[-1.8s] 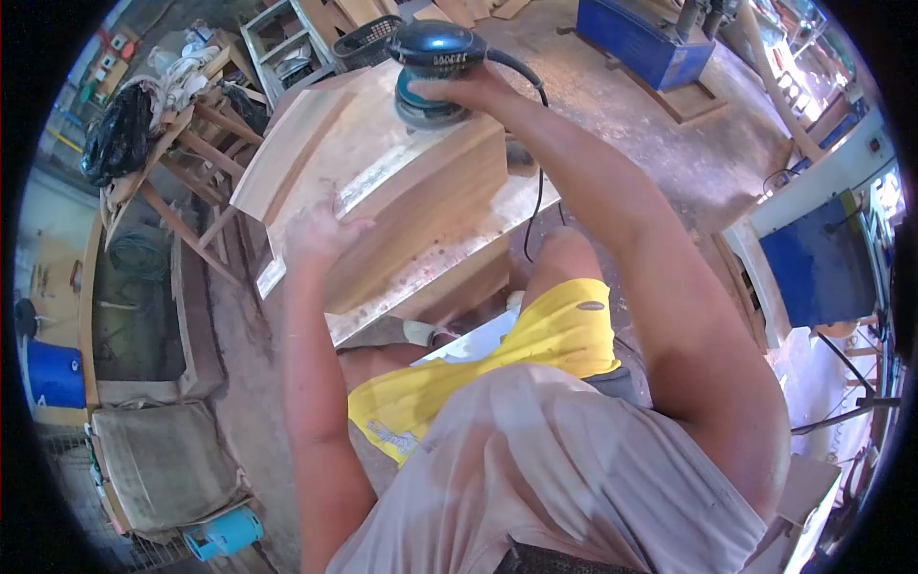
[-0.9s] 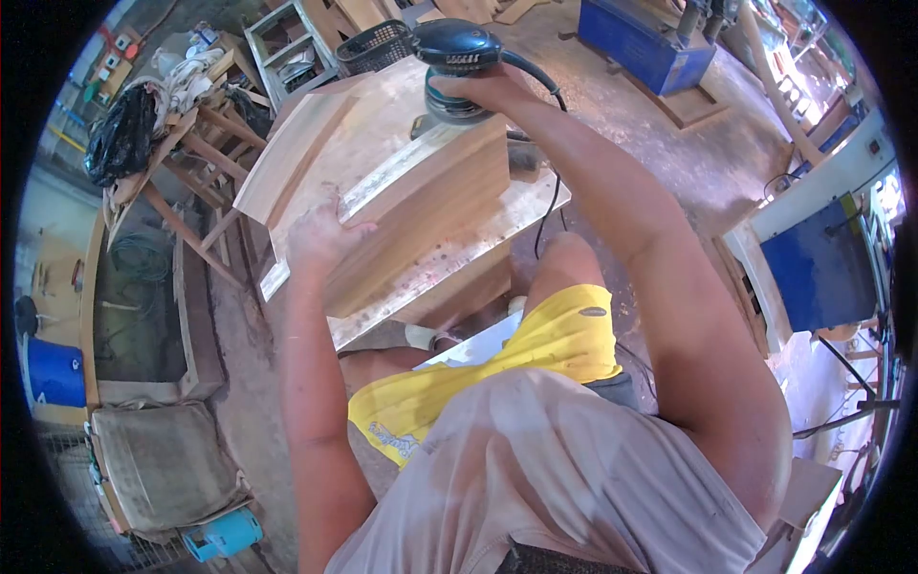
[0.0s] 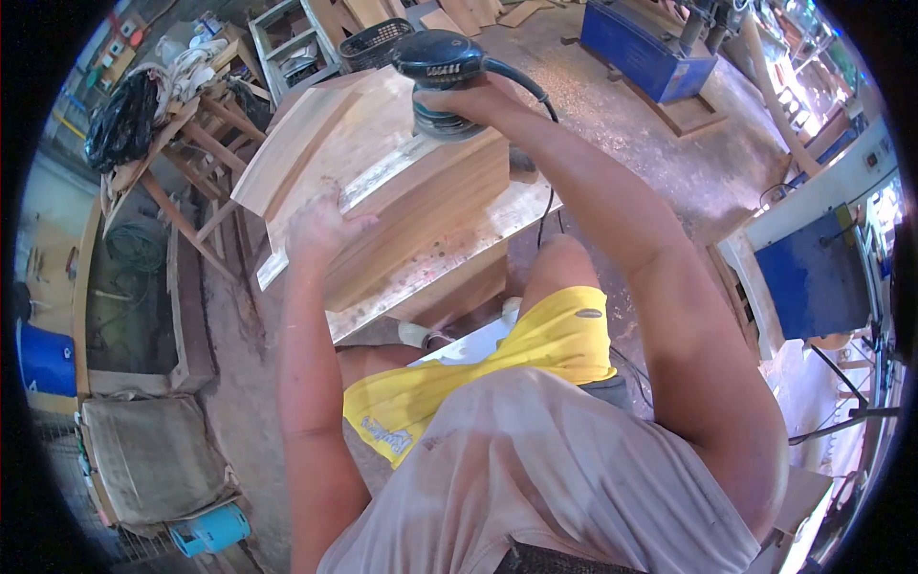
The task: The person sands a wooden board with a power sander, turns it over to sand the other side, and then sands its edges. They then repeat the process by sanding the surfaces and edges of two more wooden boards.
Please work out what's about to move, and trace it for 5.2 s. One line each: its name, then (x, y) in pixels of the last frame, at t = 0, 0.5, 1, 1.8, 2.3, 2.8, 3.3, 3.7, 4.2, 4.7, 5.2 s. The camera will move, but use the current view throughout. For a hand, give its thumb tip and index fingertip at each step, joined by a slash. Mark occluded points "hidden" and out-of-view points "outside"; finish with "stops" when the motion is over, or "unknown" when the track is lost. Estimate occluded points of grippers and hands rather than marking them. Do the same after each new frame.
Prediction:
blue and black orbital power sander: (443, 80) (437, 82) (457, 83) (411, 109) (404, 119) (340, 159) (291, 200) (271, 219) (253, 234) (258, 228) (325, 166)
thick curved wooden board: (407, 208) (406, 208) (400, 207) (386, 220) (384, 229) (373, 240) (366, 241) stops
left hand: (374, 219)/(333, 191) (373, 218)/(334, 193) (371, 221)/(335, 202) (365, 219)/(338, 189) (334, 249)/(305, 223) (308, 272)/(276, 245) (299, 277)/(260, 252) (304, 276)/(269, 255) stops
right hand: (417, 99)/(423, 75) (412, 101)/(422, 81) (431, 102)/(438, 86) (386, 140)/(393, 113) (380, 153)/(387, 122) (321, 198)/(329, 152) (277, 242)/(285, 198) (259, 260)/(268, 216) (247, 273)/(250, 227) (250, 270)/(256, 224) (304, 202)/(316, 158)

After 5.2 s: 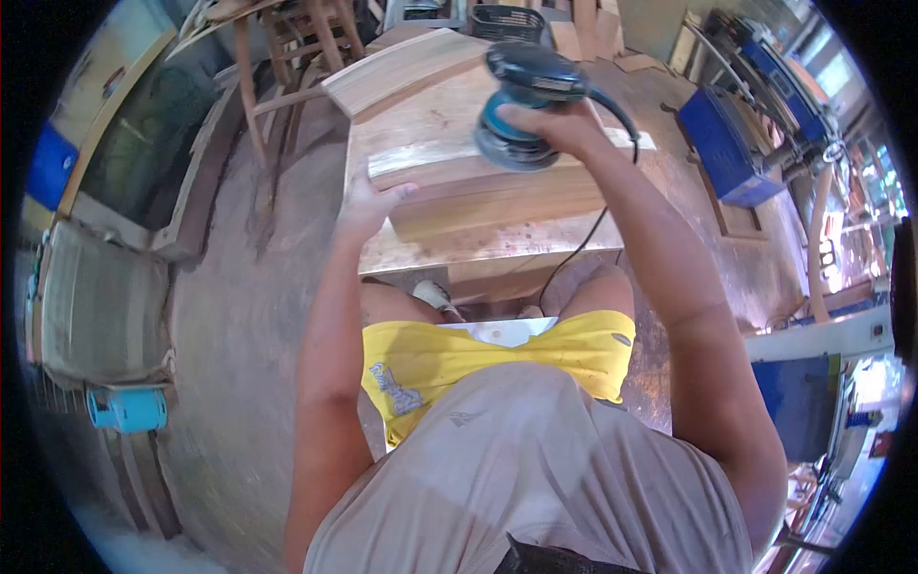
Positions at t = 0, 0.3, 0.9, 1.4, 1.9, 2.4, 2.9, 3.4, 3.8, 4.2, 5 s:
blue and black orbital power sander: (528, 102) (644, 109) (453, 93) (490, 86) (527, 85) (521, 83) (514, 85) (571, 85) (591, 100) (474, 104) (659, 110)
thick curved wooden board: (495, 185) (512, 177) (524, 173) (523, 176) (524, 173) (523, 173) (521, 172) (523, 175) (532, 182) (567, 174) (553, 178)
left hand: (416, 185)/(386, 150) (410, 186)/(383, 151) (450, 180)/(393, 93) (477, 187)/(430, 122) (473, 186)/(431, 114) unknown
right hand: (499, 118)/(510, 89) (623, 104)/(630, 97) (428, 114)/(432, 85) (471, 105)/(478, 75) (504, 102)/(510, 75) (500, 100)/(500, 73) (491, 105)/(498, 72) (550, 97)/(555, 78) (568, 105)/(571, 88) (470, 136)/(466, 121) (642, 109)/(649, 101)

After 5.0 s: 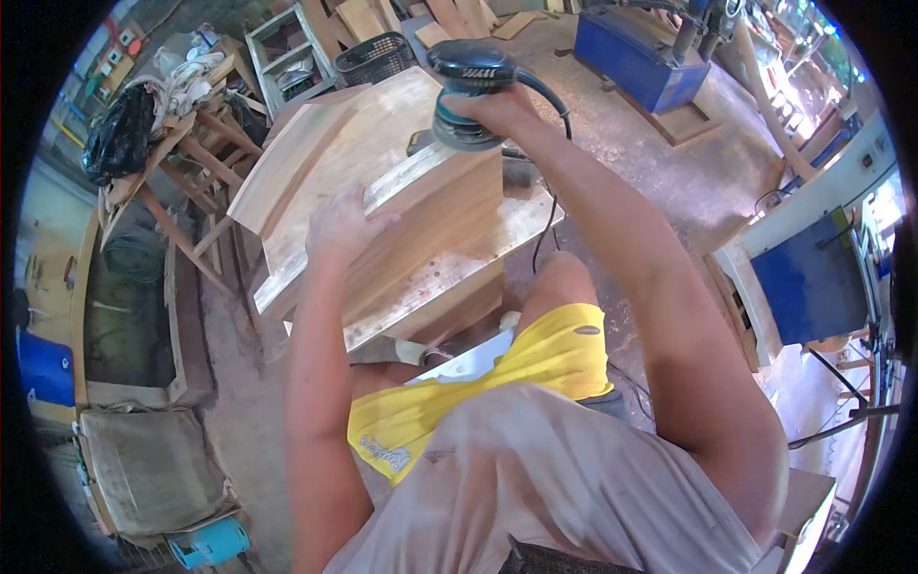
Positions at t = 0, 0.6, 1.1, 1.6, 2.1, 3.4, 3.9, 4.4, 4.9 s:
blue and black orbital power sander: (470, 90) (474, 86) (482, 84) (477, 89) (481, 90) (498, 85) (479, 92) (485, 85) (466, 76)
right hand: (446, 105)/(460, 87) (448, 104)/(457, 87) (451, 99)/(457, 86) (455, 110)/(465, 89) (455, 109)/(466, 92) (469, 100)/(485, 88) (454, 110)/(467, 93) (455, 104)/(471, 86) (443, 96)/(453, 75)

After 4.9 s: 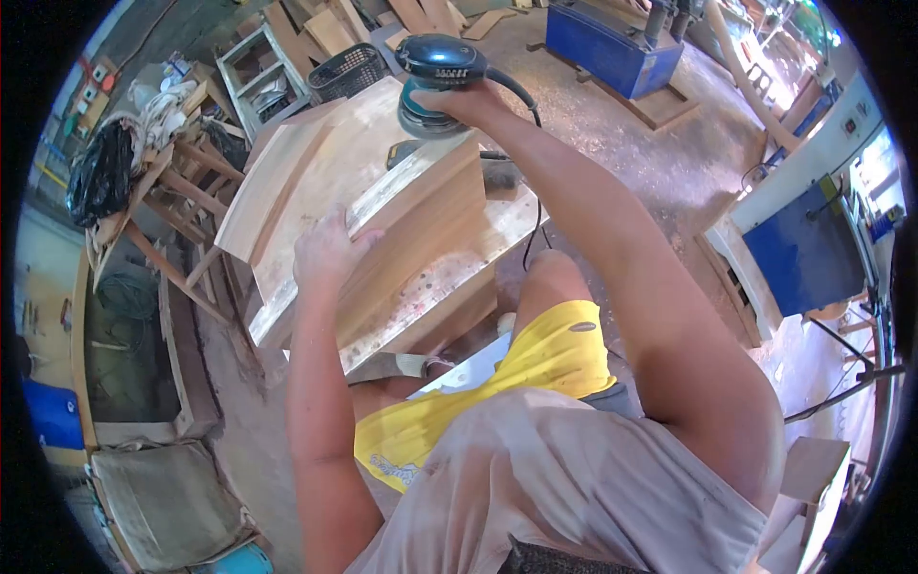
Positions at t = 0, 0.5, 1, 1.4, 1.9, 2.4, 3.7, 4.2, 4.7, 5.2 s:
blue and black orbital power sander: (438, 83) (429, 91) (436, 86) (431, 86) (435, 82) (439, 81) (466, 92) (472, 89) stops
thick curved wooden board: (392, 228) (393, 226) (393, 224) (395, 226) (396, 226) (395, 226) (391, 233) (385, 240) (382, 242) (375, 245)
right hand: (416, 106)/(424, 83) (409, 112)/(415, 86) (416, 113)/(420, 83) (412, 106)/(418, 83) (413, 104)/(418, 80) (418, 100)/(421, 78) (447, 108)/(452, 93) stops

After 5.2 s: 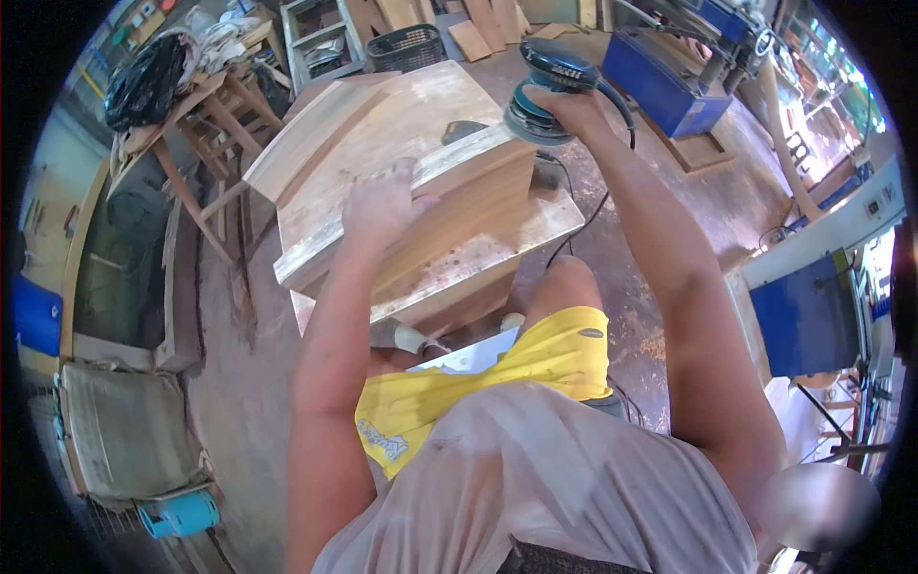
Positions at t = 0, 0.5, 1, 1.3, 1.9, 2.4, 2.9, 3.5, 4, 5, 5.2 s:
blue and black orbital power sander: (552, 89) (393, 139) (309, 196) (398, 139) (552, 92) (428, 124) (456, 112) (523, 72) (511, 73) (552, 84) (558, 85)
thick curved wooden board: (426, 205) (403, 225) (400, 218) (396, 226) (415, 221) (424, 215) (416, 218) (444, 191) stops
left hand: (435, 199)/(406, 169) (337, 255)/(308, 229) (310, 276)/(284, 248) (349, 263)/(319, 221) (466, 205)/(435, 156) (384, 257)/(348, 206) (366, 260)/(330, 214) (478, 172)/(444, 150) stops
right hand: (521, 96)/(532, 88) (371, 163)/(377, 135) (296, 232)/(296, 196) (374, 161)/(379, 132) (530, 94)/(536, 83) (405, 145)/(407, 118) (434, 128)/(439, 101) (501, 80)/(506, 66) (492, 84)/(494, 68) (533, 95)/(538, 79) (538, 88)/(544, 78)

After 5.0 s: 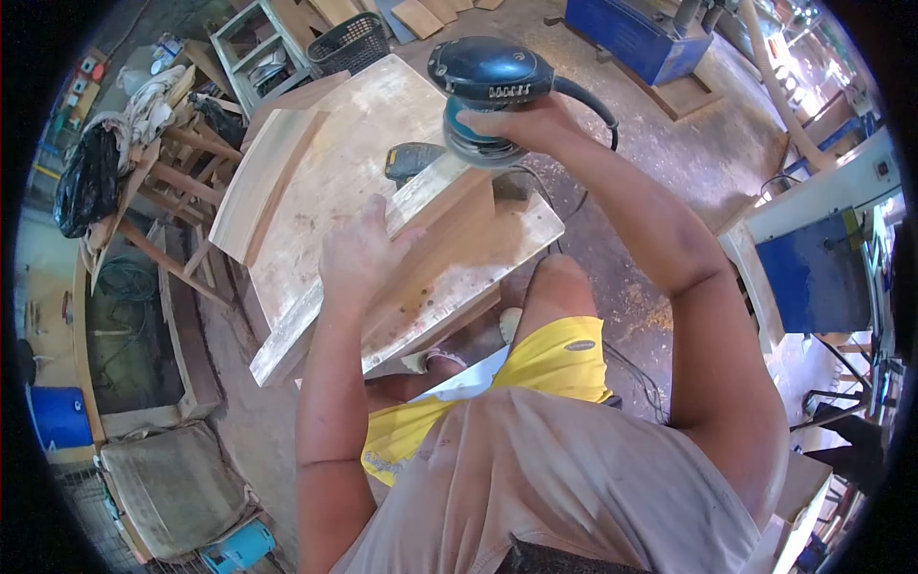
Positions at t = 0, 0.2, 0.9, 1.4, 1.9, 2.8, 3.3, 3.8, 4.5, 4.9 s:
blue and black orbital power sander: (489, 98) (498, 93) (522, 104) (506, 101) (494, 101) (485, 97) (473, 84) (449, 88) (452, 90) (444, 112)
thick curved wooden board: (384, 258) (381, 259) (376, 263) (373, 266) (372, 272) (374, 274) (376, 272) (379, 265) stops
right hand: (465, 123)/(470, 92) (470, 109)/(480, 84) (489, 122)/(498, 94) (479, 121)/(491, 93) (464, 123)/(482, 94) (458, 111)/(476, 82) (440, 105)/(457, 81) (418, 113)/(429, 85) (420, 107)/(429, 80) (417, 135)/(429, 106)

